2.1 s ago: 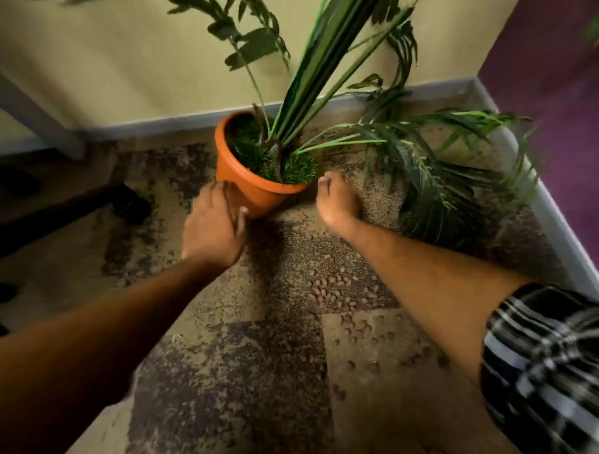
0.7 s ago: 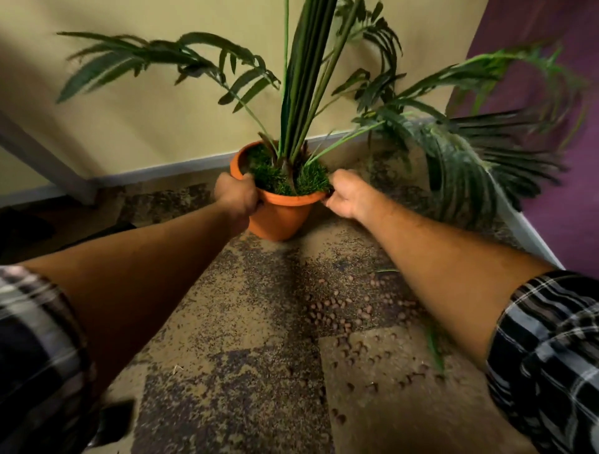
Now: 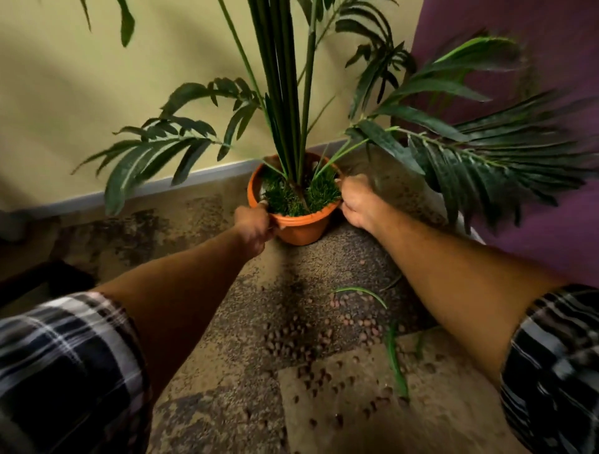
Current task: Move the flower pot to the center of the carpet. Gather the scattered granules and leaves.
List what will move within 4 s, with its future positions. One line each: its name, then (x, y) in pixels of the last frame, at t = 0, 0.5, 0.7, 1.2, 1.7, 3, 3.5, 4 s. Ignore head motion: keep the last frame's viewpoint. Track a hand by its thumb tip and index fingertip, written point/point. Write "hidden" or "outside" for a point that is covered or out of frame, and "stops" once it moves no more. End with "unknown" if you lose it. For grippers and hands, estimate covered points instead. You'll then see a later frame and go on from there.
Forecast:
brown clay granules: (323, 356) (323, 356) (323, 356) (323, 356) (323, 356) (318, 349) (328, 352) (308, 358)
thin curved green leaf: (362, 292) (362, 292) (362, 292) (362, 292) (362, 292) (332, 356) (336, 358) (320, 356)
straight pointed green leaf: (391, 284) (391, 284) (391, 284) (391, 284) hidden (347, 315) (336, 309) (336, 309)
long bright green leaf: (395, 363) (395, 363) (395, 363) (395, 363) (395, 363) (395, 363) (395, 363) (368, 410)
left hand: (263, 207)/(270, 207) (264, 201)/(272, 209) (265, 201)/(270, 211) (252, 239)/(258, 251) (267, 344)/(249, 307) (267, 323)/(239, 292) (290, 331)/(269, 299) (274, 414)/(235, 377)
right hand: (332, 187)/(334, 183) (331, 185)/(322, 185) (331, 181)/(326, 187) (335, 206)/(330, 216) (346, 296)/(344, 272) (337, 301)/(345, 272) (405, 313)/(406, 285) (342, 371)/(338, 330)

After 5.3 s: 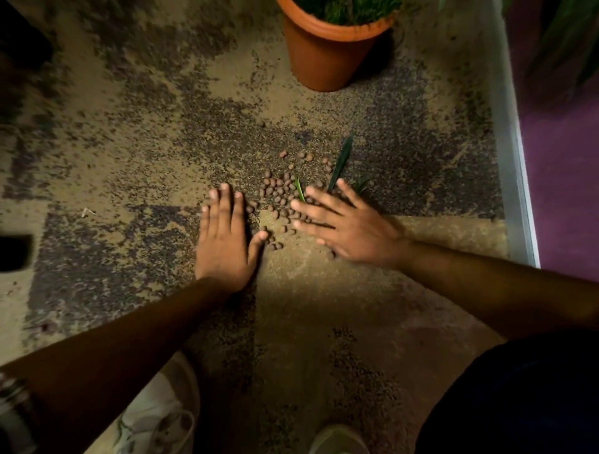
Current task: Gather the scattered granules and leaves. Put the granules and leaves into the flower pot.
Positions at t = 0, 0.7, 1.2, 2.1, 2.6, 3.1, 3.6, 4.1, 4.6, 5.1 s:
brown clay granules: (284, 198) (311, 205) (295, 207) (322, 219) (322, 220) (326, 221) (329, 211) (325, 103) outside outside
thin curved green leaf: (300, 190) (314, 212) (327, 212) (348, 213) (353, 203) (358, 192) (363, 181) (334, 137) (343, 62) (332, 123)
straight pointed green leaf: (341, 162) (313, 158) (327, 154) (363, 168) (382, 173) (385, 172) (383, 143) (381, 102) outside outside
long bright green leaf: hidden (338, 208) (324, 216) (378, 256) (393, 261) (395, 264) (387, 242) (376, 226) stops
left hand: (262, 227)/(232, 194) (317, 235)/(300, 186) (301, 234)/(282, 184) (313, 234)/(315, 215) (300, 240)/(323, 215) (309, 239)/(329, 217) (309, 207)/(313, 201) (294, 81)/(285, 69) outside outside
right hand: (319, 237)/(297, 214) (323, 232)/(331, 193) (306, 229)/(296, 188) (341, 215)/(331, 207) (340, 225)/(333, 211) (345, 227)/(337, 217) (346, 197)/(350, 179) (353, 73)/(364, 59) outside outside

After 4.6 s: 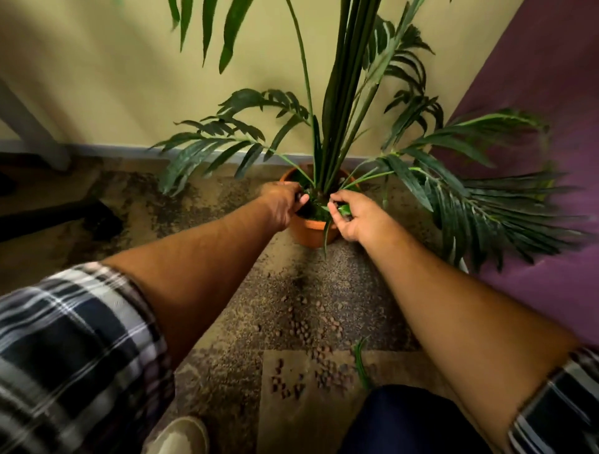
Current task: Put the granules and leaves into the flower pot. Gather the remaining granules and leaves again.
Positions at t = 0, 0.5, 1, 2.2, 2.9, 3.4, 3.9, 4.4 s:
brown clay granules: (316, 202) (314, 201) (307, 203) (314, 361) (314, 361) (314, 361) (313, 356) (312, 368)
thin curved green leaf: (327, 234) (322, 272) stops
straight pointed green leaf: (343, 210) (347, 191) (332, 199) (337, 196) stops
left hand: (300, 192)/(300, 187) (314, 173)/(316, 178) (290, 193)/(294, 194) (292, 195)/(289, 197) (284, 247)/(287, 240) (267, 311)/(249, 285) (284, 359)/(272, 319) (290, 384)/(267, 322)
right hand: (329, 197)/(334, 196) (346, 173)/(336, 176) (341, 181)/(333, 184) (336, 194)/(346, 195) (346, 229)/(349, 227) (342, 288)/(348, 269) (310, 319)/(302, 310) (278, 320)/(266, 295)

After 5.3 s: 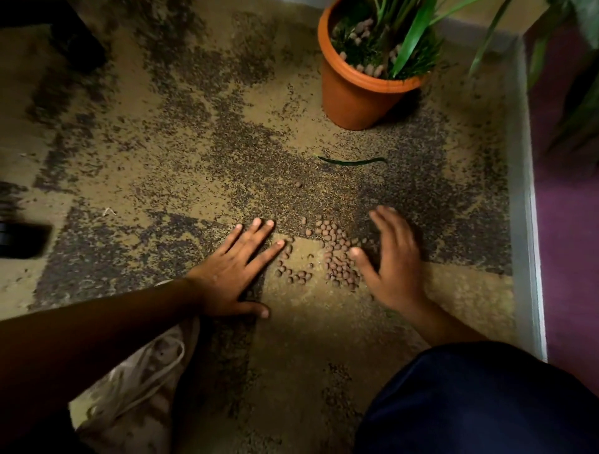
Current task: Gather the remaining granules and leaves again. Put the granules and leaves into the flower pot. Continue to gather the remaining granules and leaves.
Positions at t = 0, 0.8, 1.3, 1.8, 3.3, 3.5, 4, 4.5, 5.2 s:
brown clay granules: (328, 253) (322, 253) (322, 258) (325, 261) (344, 240) (354, 153) (366, 31) (362, 45) (335, 266)
long bright green leaf: hidden (350, 272) (364, 300) (369, 303) (362, 286) stops
left hand: (273, 310)/(278, 237) (299, 287)/(304, 235) (306, 273)/(312, 254) (302, 269)/(325, 246) (326, 249)/(338, 246) (339, 162)/(350, 162) outside outside/(348, 3) (288, 53)/(302, 45)
right hand: (356, 245)/(376, 212) (350, 228)/(348, 207) (334, 250)/(326, 244) (338, 261)/(327, 243) (361, 223)/(366, 209) (374, 145)/(382, 132) (378, 32)/(384, 27) (395, 59)/(383, 50) (423, 19)/(413, 2)

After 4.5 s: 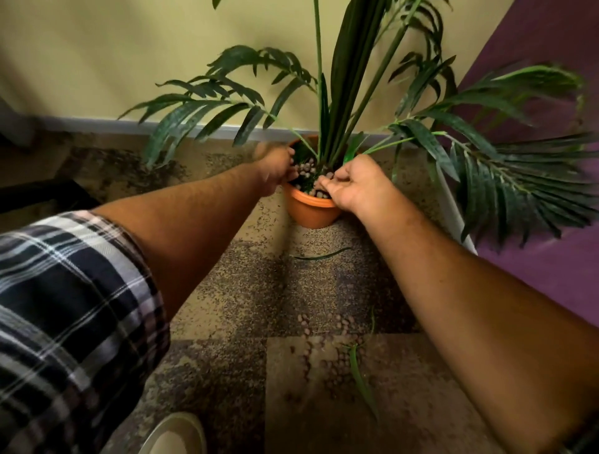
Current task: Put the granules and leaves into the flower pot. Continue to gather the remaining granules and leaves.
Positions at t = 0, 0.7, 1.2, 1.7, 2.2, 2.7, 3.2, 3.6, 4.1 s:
brown clay granules: (311, 178) (330, 360) (330, 360) (316, 359) (324, 374) (331, 380) (341, 371) (335, 349) (331, 296)
long bright green leaf: (359, 376) (359, 376) (359, 376) (383, 442) (382, 436) stops
small wispy green leaf: (373, 321) (373, 321) (373, 321) (400, 369) hidden hidden hidden (395, 395) (395, 395)
left hand: (288, 154)/(294, 154) (256, 191)/(265, 185) (294, 308)/(285, 275) (308, 334)/(302, 306) (320, 398)/(319, 353) (319, 387)/(315, 376) (335, 381)/(323, 370) (312, 320)/(320, 344) (301, 281)/(327, 280)
right hand: (336, 187)/(327, 179) (348, 163)/(339, 150) (316, 279)/(309, 275) (333, 371)/(325, 340) (337, 397)/(329, 382) (344, 376)/(338, 376) (345, 368)/(340, 364) (343, 340)/(346, 338) (351, 279)/(336, 278)

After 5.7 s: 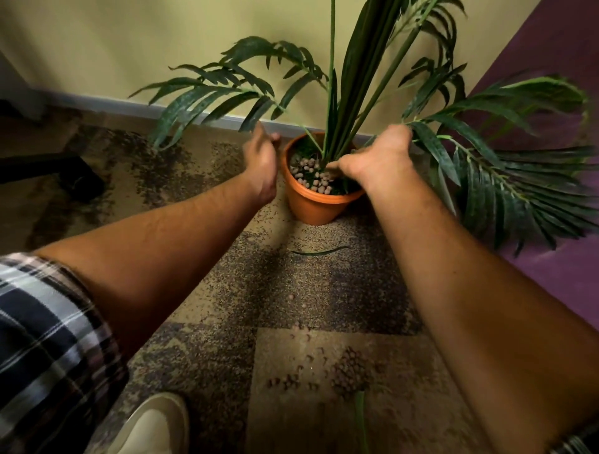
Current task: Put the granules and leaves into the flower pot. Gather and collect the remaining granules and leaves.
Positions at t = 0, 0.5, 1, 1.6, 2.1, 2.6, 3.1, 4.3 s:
brown clay granules: (339, 370) (339, 370) (339, 370) (339, 370) (333, 374) (332, 375) (316, 363) (346, 383)
long bright green leaf: (360, 417) (360, 417) (360, 417) (360, 417) (360, 417) (360, 417) (325, 406) hidden

